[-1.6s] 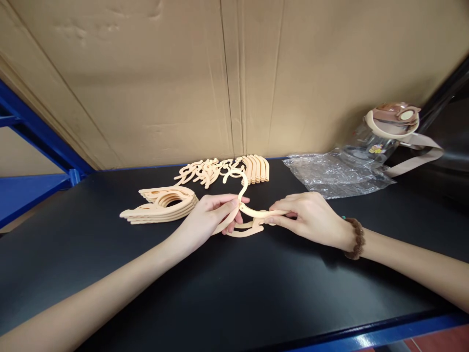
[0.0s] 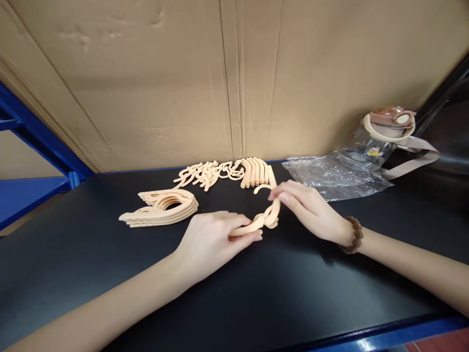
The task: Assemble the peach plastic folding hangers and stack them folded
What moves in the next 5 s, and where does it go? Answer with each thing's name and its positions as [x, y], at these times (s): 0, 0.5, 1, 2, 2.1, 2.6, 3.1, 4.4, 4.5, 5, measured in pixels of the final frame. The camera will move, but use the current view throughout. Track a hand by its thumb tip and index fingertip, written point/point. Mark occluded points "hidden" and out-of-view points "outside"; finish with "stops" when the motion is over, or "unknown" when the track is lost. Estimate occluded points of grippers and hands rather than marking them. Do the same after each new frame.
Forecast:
peach folding hanger body with hook: [260, 221] [269, 218] [265, 203] [265, 203] [265, 203] stops
peach hanger extension piece: [271, 224] [271, 224] [271, 224] [271, 224] [271, 224] [271, 224] [259, 245] stops
left hand: [259, 234]/[247, 235] [249, 217]/[245, 213] [243, 212]/[240, 207] [246, 219]/[249, 206] [248, 222]/[250, 206] [251, 232]/[257, 213] [253, 237]/[258, 217] [259, 248]/[254, 236] [258, 244]/[254, 236] [261, 254]/[252, 240]
right hand: [279, 196]/[272, 203] [280, 192]/[273, 196] [269, 217]/[269, 214] [275, 210]/[273, 209] [275, 211]/[275, 211] [273, 215]/[278, 214] [271, 222]/[277, 215] [272, 222]/[276, 214] [272, 222]/[275, 213] [271, 221]/[270, 214]

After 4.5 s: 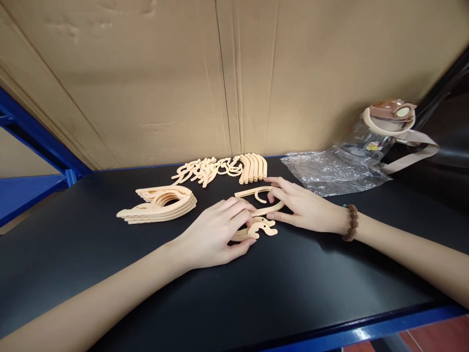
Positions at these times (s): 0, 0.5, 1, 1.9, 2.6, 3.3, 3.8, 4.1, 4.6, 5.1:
peach folding hanger body with hook: [265, 200] [263, 201] [261, 201] [261, 197] [261, 195] [261, 187] [261, 189] [261, 189] [261, 192] [262, 196]
peach hanger extension piece: [255, 223] [254, 223] [256, 221] [253, 215] [230, 197] [232, 197] [230, 206] [231, 205] [233, 205] [235, 208]
peach hanger extension piece: [253, 235] [253, 237] [256, 234] [261, 224] [248, 220] stops
left hand: [255, 239]/[251, 231] [258, 248]/[250, 235] [255, 244]/[251, 238] [250, 222]/[245, 222] [234, 196]/[227, 201] [234, 200]/[225, 213] [244, 209]/[224, 218] [244, 210]/[223, 215] [241, 211]/[220, 211] [240, 212]/[221, 213]
right hand: [270, 217]/[273, 207] [268, 216]/[268, 209] [268, 215]/[255, 204] [267, 210]/[270, 208] [268, 208]/[269, 209] [270, 200]/[272, 202] [270, 202]/[272, 203] [269, 204]/[271, 203] [269, 207]/[271, 206] [268, 211]/[271, 209]

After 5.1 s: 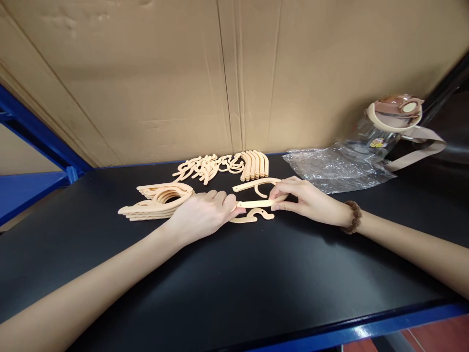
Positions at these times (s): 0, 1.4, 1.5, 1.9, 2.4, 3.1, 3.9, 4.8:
peach folding hanger body with hook: [264, 193] [276, 193] [276, 193] [275, 197] [277, 196] [292, 203] [282, 240] [242, 234]
peach hanger extension piece: [237, 204] [235, 207] [236, 213] [253, 190] [259, 200] [255, 203] [250, 207] [237, 193]
left hand: [242, 209]/[222, 210] [234, 206]/[256, 193] [238, 204]/[252, 183] [243, 211]/[255, 195] [254, 225]/[258, 203] [253, 228]/[269, 219] [250, 199]/[249, 186] [247, 203]/[242, 179]
right hand: [270, 208]/[273, 206] [269, 216]/[274, 206] [268, 218]/[274, 208] [267, 223]/[273, 212] [268, 220]/[264, 192] [275, 188]/[269, 176] [278, 214]/[265, 204] [273, 221]/[275, 216]

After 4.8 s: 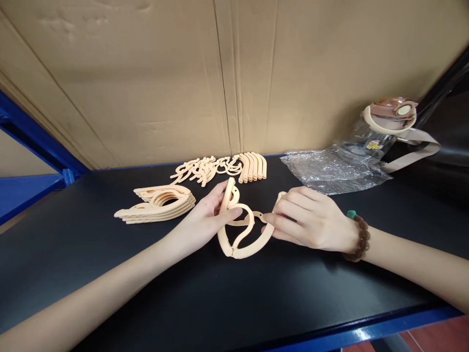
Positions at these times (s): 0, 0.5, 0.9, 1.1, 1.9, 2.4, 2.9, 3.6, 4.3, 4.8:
peach folding hanger body with hook: [238, 238] [226, 233] [224, 233] [224, 233] [221, 233] [219, 230] [229, 233] [222, 214] [229, 241] [238, 262]
peach hanger extension piece: [234, 197] [233, 190] [235, 198] [236, 199] [237, 202] [237, 200] [234, 202] [225, 193] [218, 203] [231, 216]
peach hanger extension piece: [251, 218] [251, 218] [251, 217] [254, 217] [271, 231] [290, 224] [278, 208] [271, 211] [261, 209] [246, 224]
left hand: [243, 206]/[240, 182] [232, 202]/[233, 182] [233, 208]/[230, 201] [233, 210]/[233, 202] [229, 204]/[229, 208] [221, 203]/[228, 206] [260, 276]/[256, 248] [257, 234]/[251, 232] [283, 312]/[276, 300] outside
right hand: [270, 225]/[271, 220] [263, 242]/[272, 233] [271, 206]/[267, 209] [275, 197]/[268, 201] [269, 212]/[265, 210] [269, 214]/[265, 210] [268, 218]/[271, 207] [270, 216]/[273, 215] [264, 214]/[265, 215] [248, 228]/[248, 227]

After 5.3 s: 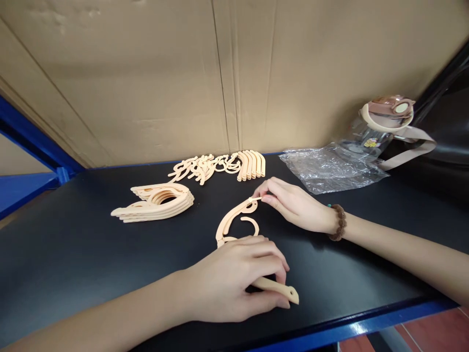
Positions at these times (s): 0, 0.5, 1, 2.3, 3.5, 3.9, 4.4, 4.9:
peach folding hanger body with hook: [231, 237] [241, 238] [235, 216] [239, 206] [238, 208] stops
peach hanger extension piece: [257, 198] [256, 203] [258, 200] [260, 206] [259, 210] [259, 213] [259, 208] [260, 213]
left hand: [292, 310]/[284, 298] [271, 255]/[266, 251] [253, 224]/[246, 226] [248, 213]/[246, 215] [249, 216]/[252, 208] [251, 220]/[253, 217] [250, 219]/[249, 216] [250, 217]/[245, 219]
right hand: [262, 198]/[258, 201] [263, 200]/[260, 204] [264, 198]/[261, 203] [265, 207]/[266, 217] [261, 216]/[267, 221] [258, 220]/[262, 220] [265, 209]/[266, 221] [263, 216]/[267, 224]

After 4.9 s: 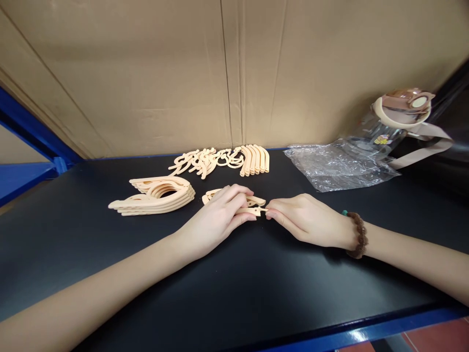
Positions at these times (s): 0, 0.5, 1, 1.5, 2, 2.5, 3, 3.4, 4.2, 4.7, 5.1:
peach folding hanger body with hook: [243, 207] [245, 209] [245, 210] [246, 210] [240, 210] [233, 214] [230, 219] [226, 219] [228, 221] stops
peach hanger extension piece: hidden hidden hidden hidden [251, 195] [247, 192] [244, 192] [236, 185] stops
peach hanger extension piece: [265, 210] [267, 213] [268, 216] [270, 218] [276, 217] [278, 216] [285, 221] [290, 239] [261, 225] [257, 234] [253, 239]
left hand: [255, 214]/[249, 216] [256, 215]/[252, 214] [258, 217]/[255, 212] [258, 217]/[256, 212] [254, 217]/[248, 210] [238, 201]/[245, 201] [240, 196]/[239, 192] [230, 189]/[234, 185] [230, 191]/[233, 187] stops
right hand: [268, 214]/[272, 223] [267, 221]/[272, 218] [267, 227]/[274, 221] [265, 234]/[272, 220] [269, 222]/[277, 220] [273, 220]/[281, 222] [281, 221]/[278, 224] [276, 243]/[280, 238] [284, 227]/[276, 243] [273, 268]/[272, 247] [277, 255]/[274, 252]

